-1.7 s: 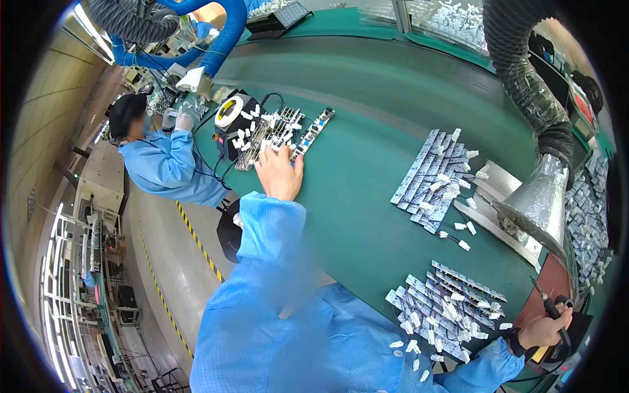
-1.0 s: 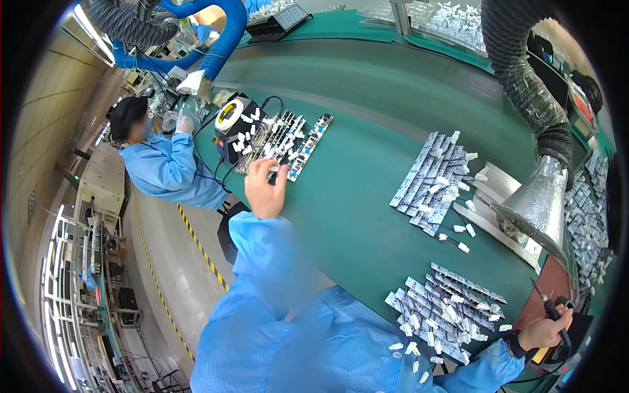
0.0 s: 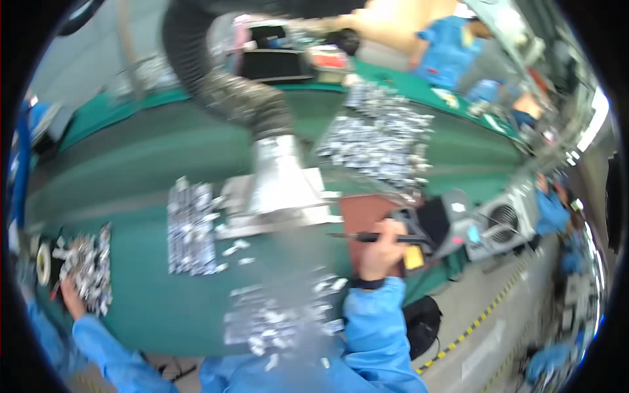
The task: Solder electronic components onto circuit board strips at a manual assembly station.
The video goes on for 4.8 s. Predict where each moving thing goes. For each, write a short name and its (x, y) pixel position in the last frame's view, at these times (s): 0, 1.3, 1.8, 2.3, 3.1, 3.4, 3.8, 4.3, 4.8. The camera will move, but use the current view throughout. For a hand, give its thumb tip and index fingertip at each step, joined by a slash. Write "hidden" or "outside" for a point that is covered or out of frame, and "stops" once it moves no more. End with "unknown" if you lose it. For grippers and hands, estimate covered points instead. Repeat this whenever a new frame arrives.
black soldering iron: (378, 238) (387, 237) (390, 241) (397, 246) (355, 272) (316, 294) (312, 292) (310, 292) (346, 270)
circuit board strip with connectors: (287, 280) (287, 280) hidden hidden (286, 260) stops
loose pile of circuit board strips: (86, 270) (114, 262) stops
left hand: (70, 275)/(70, 268) (98, 272)/(100, 267) (116, 286)/(113, 273) (267, 300)/(266, 282) (264, 279)/(268, 260) (267, 279)/(271, 261) stops
right hand: (393, 223)/(384, 231) (407, 221)/(399, 232) (392, 225)/(384, 240) (398, 227)/(388, 244) (372, 257)/(367, 270) (316, 283)/(321, 287) (309, 282)/(317, 286) (305, 281)/(312, 282) (357, 257)/(355, 269)

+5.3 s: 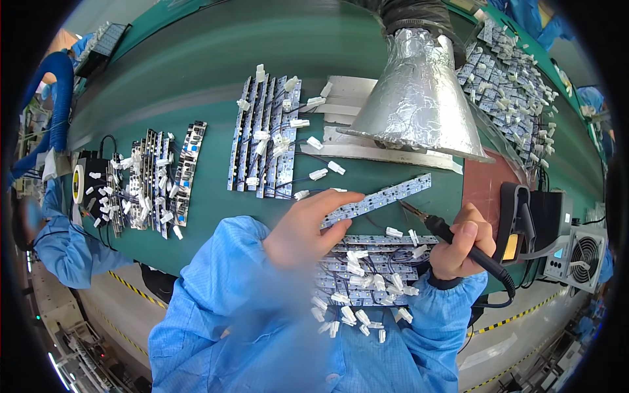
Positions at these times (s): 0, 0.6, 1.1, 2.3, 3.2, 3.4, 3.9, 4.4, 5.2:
black soldering iron: (454, 239) (452, 237) (477, 216) (500, 215) (497, 213) (497, 213) (498, 214) (500, 216) (455, 265)
circuit board strip with connectors: (377, 200) (376, 200) (377, 199) (373, 197) (235, 131) (230, 132) stops
circuit board strip with connectors: (185, 172) (185, 172) (185, 172) (185, 172) (185, 172) (185, 172) (184, 168) (81, 185) (382, 213)
left hand: (347, 224)/(358, 199) (346, 223)/(357, 198) (340, 221)/(349, 195) (342, 222)/(351, 194) (228, 174)/(225, 148) (211, 188)/(207, 162) (186, 190)/(179, 174) (95, 218)/(88, 202) (352, 230)/(366, 203)
right hand: (469, 223)/(458, 232) (467, 221)/(456, 230) (501, 200)/(484, 216) (525, 207)/(508, 215) (524, 205)/(508, 218) (523, 204)/(508, 217) (523, 204)/(508, 216) (523, 207)/(510, 216) (485, 265)/(470, 264)

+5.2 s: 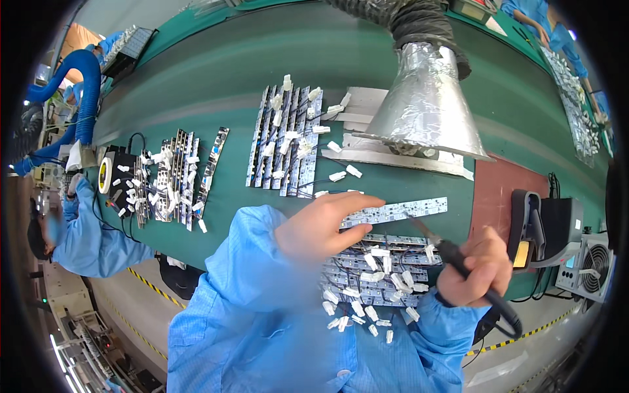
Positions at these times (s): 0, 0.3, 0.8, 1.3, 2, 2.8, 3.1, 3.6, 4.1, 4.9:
black soldering iron: (460, 262) (430, 271) (428, 268) (428, 267) (463, 247) (460, 244) (492, 230) (489, 227) (489, 226) (510, 225)
circuit board strip with connectors: (393, 212) (390, 207) (391, 206) (390, 206) (392, 206) (393, 206) (395, 206) (401, 205) stops
left hand: (365, 229)/(380, 204) (366, 230)/(382, 203) (365, 232)/(381, 204) (363, 232)/(380, 205) (363, 229)/(377, 204) (362, 229)/(376, 204) (361, 227)/(374, 203) (359, 227)/(371, 203) (358, 226)/(370, 202) (357, 227)/(367, 199)
right hand: (488, 261)/(475, 262) (445, 267)/(441, 267) (440, 261)/(438, 264) (441, 260)/(438, 262) (484, 237)/(472, 244) (479, 233)/(469, 243) (519, 216)/(502, 229) (506, 208)/(494, 225) (507, 206)/(493, 221) (535, 216)/(518, 226)

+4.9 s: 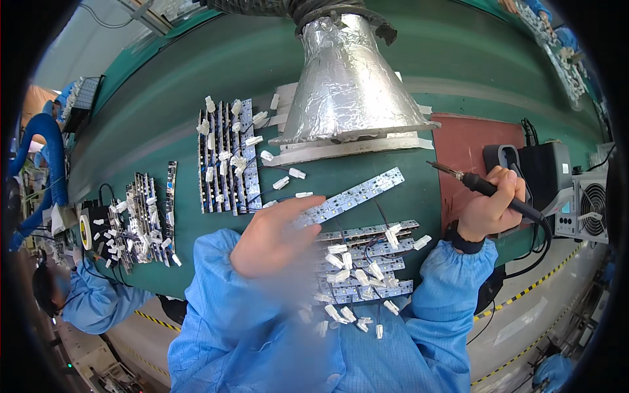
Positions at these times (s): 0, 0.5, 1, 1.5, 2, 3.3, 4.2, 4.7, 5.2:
black soldering iron: (486, 189) (489, 184) (489, 177) (489, 176) (486, 173) (484, 178) (497, 185) (394, 247) (371, 245)
circuit board strip with connectors: (351, 197) (351, 203) (301, 235) (192, 169) hidden hidden hidden hidden hidden
circuit board strip with connectors: (367, 231) (367, 231) (367, 231) (367, 231) (367, 231) (367, 231) (351, 179) (343, 182) (345, 184)
neat stack of circuit board strips: (229, 157) (229, 157) (229, 157) (229, 157) (222, 161) (205, 53) stops
left hand: (314, 229)/(318, 199) (310, 232)/(320, 205) (253, 293)/(228, 279) (205, 194)/(193, 173) (273, 201)/(229, 150) (293, 186)/(286, 164) (320, 210)/(318, 189) stops
right hand: (513, 173)/(496, 187) (513, 169)/(497, 186) (518, 169)/(501, 180) (514, 164)/(498, 175) (510, 160)/(494, 174) (510, 164)/(496, 178) (526, 179)/(510, 188) (414, 242)/(414, 239) (373, 230)/(384, 231)

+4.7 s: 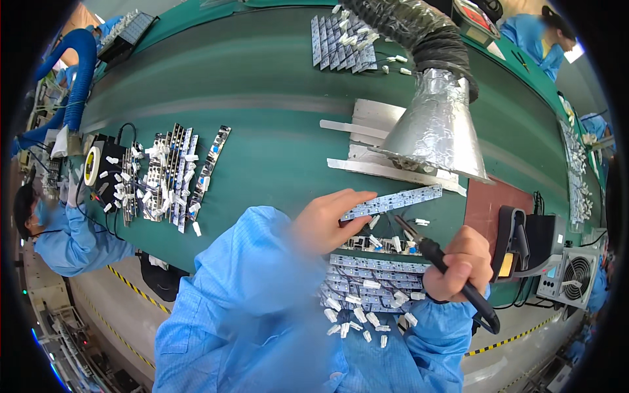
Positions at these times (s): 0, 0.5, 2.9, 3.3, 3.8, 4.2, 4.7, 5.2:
black soldering iron: (442, 263) (425, 259) (454, 241) (485, 242) (473, 232) (471, 231) (474, 230) (494, 227)
circuit board strip with connectors: (391, 202) (392, 204) hidden (383, 205) (386, 203) (385, 203) (385, 202) (348, 203)
right hand: (462, 261)/(455, 261) (435, 247)/(435, 250) (468, 226)/(459, 235) (509, 234)/(492, 246) (491, 217)/(477, 229) (488, 216)/(474, 226) (495, 218)/(480, 231) (518, 221)/(503, 229)

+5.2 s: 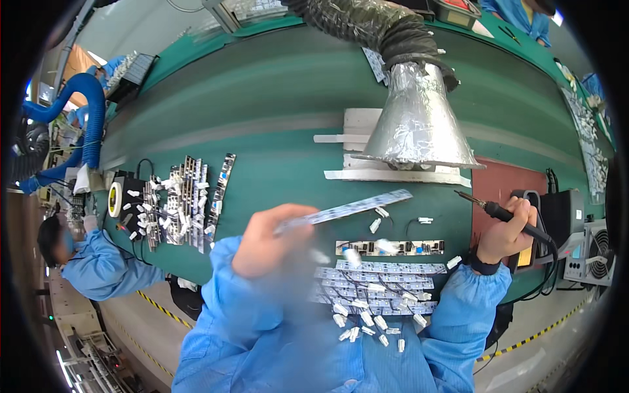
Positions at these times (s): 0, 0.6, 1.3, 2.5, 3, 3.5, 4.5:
black soldering iron: (501, 213) (498, 214) (505, 216) (420, 263) (417, 261) (429, 258) (453, 234)
circuit board strip with connectors: (344, 210) (291, 173) stops
circuit board strip with connectors: (390, 248) (391, 249) (394, 238) (393, 210) stops
left hand: (310, 226)/(315, 211) (357, 257)/(361, 235) (363, 244)/(373, 232) (365, 229)/(375, 207) stops
right hand: (526, 202)/(512, 214) (521, 197)/(507, 213) (531, 203)/(517, 222) (419, 248)/(424, 251) (417, 246)/(422, 248) (437, 245)/(438, 249) (468, 219)/(464, 233)

